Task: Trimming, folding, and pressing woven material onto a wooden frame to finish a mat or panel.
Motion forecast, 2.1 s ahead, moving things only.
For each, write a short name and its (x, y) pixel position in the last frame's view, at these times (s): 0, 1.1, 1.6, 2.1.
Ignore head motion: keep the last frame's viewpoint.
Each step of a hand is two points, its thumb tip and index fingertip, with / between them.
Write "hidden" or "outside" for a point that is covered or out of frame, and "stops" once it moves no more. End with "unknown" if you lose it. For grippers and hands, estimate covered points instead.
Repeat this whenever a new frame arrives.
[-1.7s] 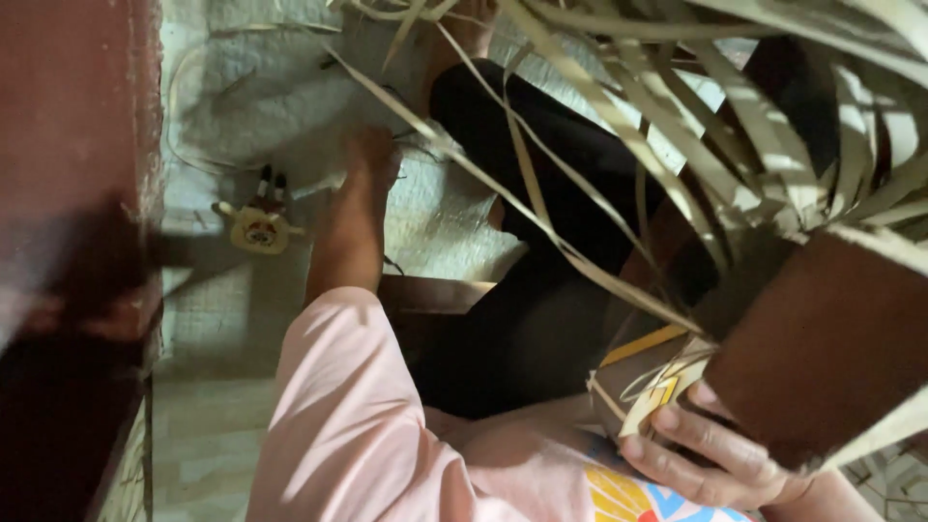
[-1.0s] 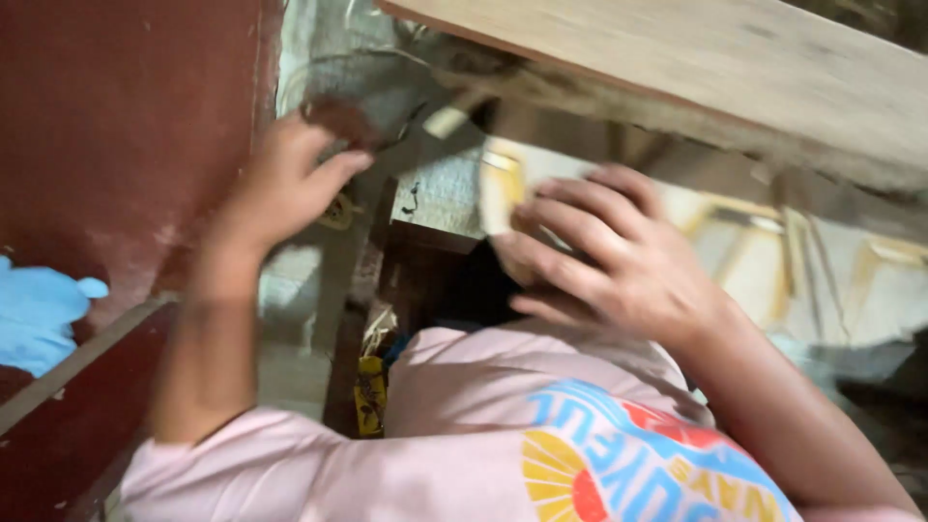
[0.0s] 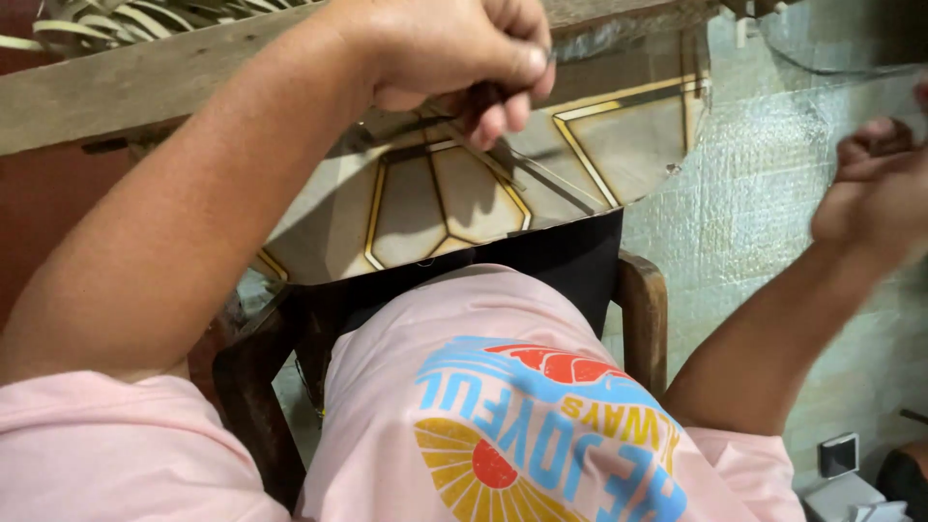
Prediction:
black tying cord: (510, 148) (670, 172) (693, 206) (700, 222)
left hand: (542, 70)/(541, 93) (579, 157)/(551, 183) (554, 189)/(530, 206) (563, 196)/(541, 215)
right hand: outside (763, 217)/(778, 191) unknown

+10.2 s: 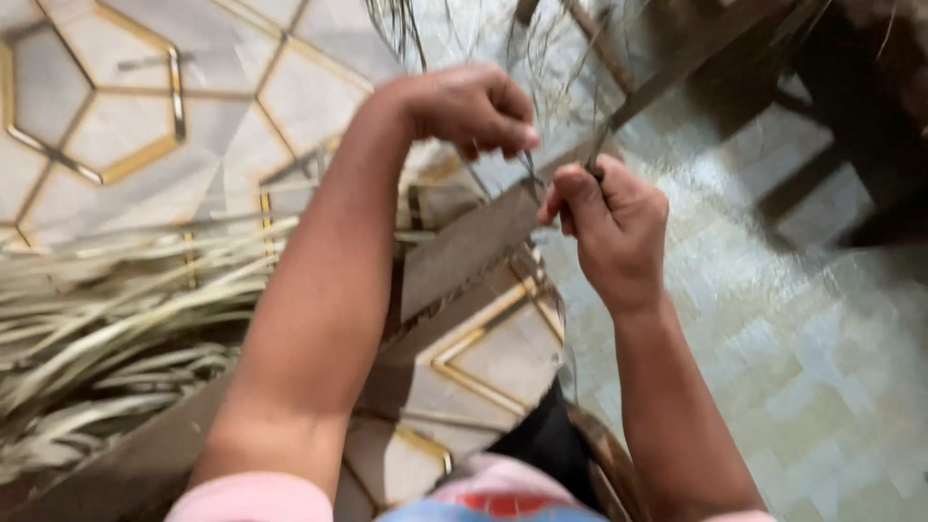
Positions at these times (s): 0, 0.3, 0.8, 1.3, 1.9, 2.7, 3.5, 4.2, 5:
black tying cord: (534, 177) (521, 182) (522, 183) (528, 192) (535, 204) (537, 199) (523, 193) (537, 190) (538, 182)
left hand: (535, 144)/(516, 159) (516, 139)/(493, 157) (565, 104)/(536, 126) (594, 112)/(549, 118) (525, 189)/(522, 173) (537, 186)/(535, 186) (523, 193)/(516, 191) (515, 170)/(535, 181) (534, 180)/(534, 178)
right hand: (563, 168)/(548, 215) (542, 206)/(549, 251) (623, 120)/(594, 159) (585, 167)/(571, 201) (601, 170)/(580, 200) (574, 65)/(560, 96) (528, 191)/(527, 188) (554, 183)/(558, 199) (539, 187)/(545, 195)

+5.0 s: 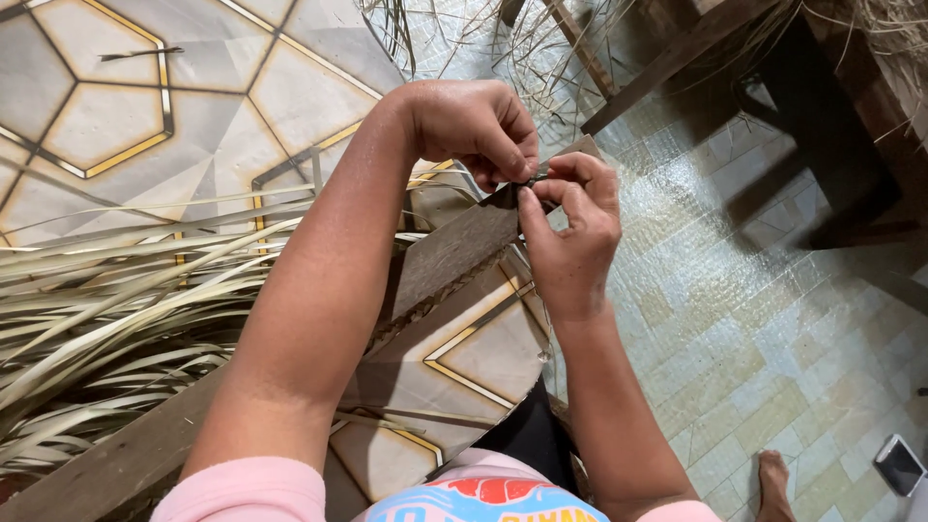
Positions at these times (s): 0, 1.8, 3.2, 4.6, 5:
black tying cord: (529, 183) (517, 210) (477, 229) hidden hidden
long wooden plank: (402, 283) (245, 378) (255, 461) (265, 507) (317, 449)
woven palm-leaf mat with loose strips: (138, 319) (138, 319) (140, 413) (110, 495) (149, 473)
left hand: (524, 180)/(523, 178) outside outside outside outside
right hand: (528, 187)/(534, 194) (424, 230)/(419, 223) (384, 272)/(379, 287) outside outside

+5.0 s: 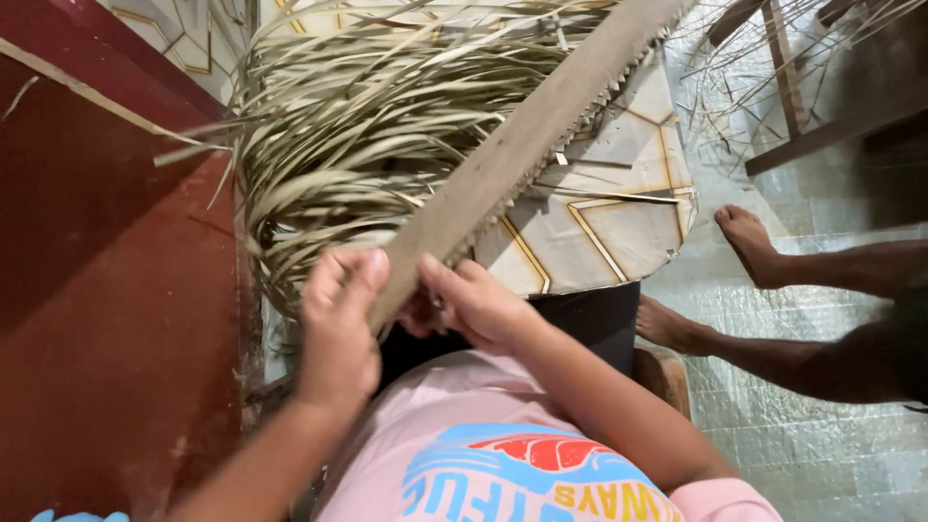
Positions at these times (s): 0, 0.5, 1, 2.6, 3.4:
long wooden plank: (529, 133) (570, 157) (589, 176) (570, 167) (569, 188)
woven palm-leaf mat with loose strips: (392, 130) (412, 164) (419, 174) (423, 144) (432, 165)
left hand: (380, 252)/(378, 262) (481, 335)/(478, 311) (448, 327)/(494, 307) unknown
right hand: (423, 258)/(413, 303) (501, 300)/(482, 302) (537, 318)/(515, 307) (510, 295)/(512, 294) (523, 295)/(521, 290)

